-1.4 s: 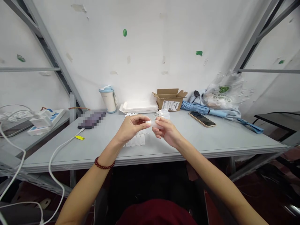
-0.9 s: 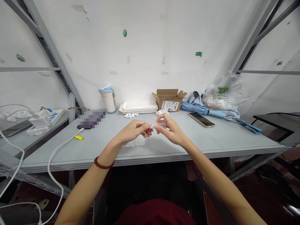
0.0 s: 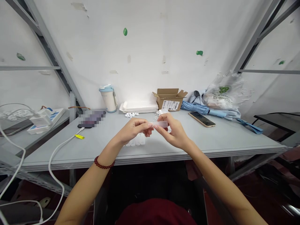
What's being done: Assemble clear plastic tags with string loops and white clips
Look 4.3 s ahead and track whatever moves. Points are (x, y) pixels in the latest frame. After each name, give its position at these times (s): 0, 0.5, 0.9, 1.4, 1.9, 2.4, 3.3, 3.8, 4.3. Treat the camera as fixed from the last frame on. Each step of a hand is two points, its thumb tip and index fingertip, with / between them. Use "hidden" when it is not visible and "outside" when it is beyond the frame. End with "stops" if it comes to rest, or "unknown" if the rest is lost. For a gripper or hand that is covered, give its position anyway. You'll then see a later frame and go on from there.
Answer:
clear plastic tag with white clip: (159, 124) (158, 123) (156, 123) (157, 124) (156, 124) (157, 126) (157, 119) (165, 113) (165, 114)
left hand: (153, 124)/(152, 134) (155, 124)/(152, 131) (152, 121)/(149, 133) (153, 122)/(151, 134) (153, 125)/(148, 134) (152, 128)/(151, 138) (147, 122)/(144, 122) (122, 115)/(124, 115) (128, 118)/(130, 116)
right hand: (155, 127)/(159, 124) (157, 121)/(159, 123) (155, 126)/(153, 121) (155, 126)/(152, 122) (154, 123)/(151, 123) (156, 129)/(151, 125) (160, 115)/(160, 120) (166, 114)/(164, 111) (167, 116)/(163, 113)

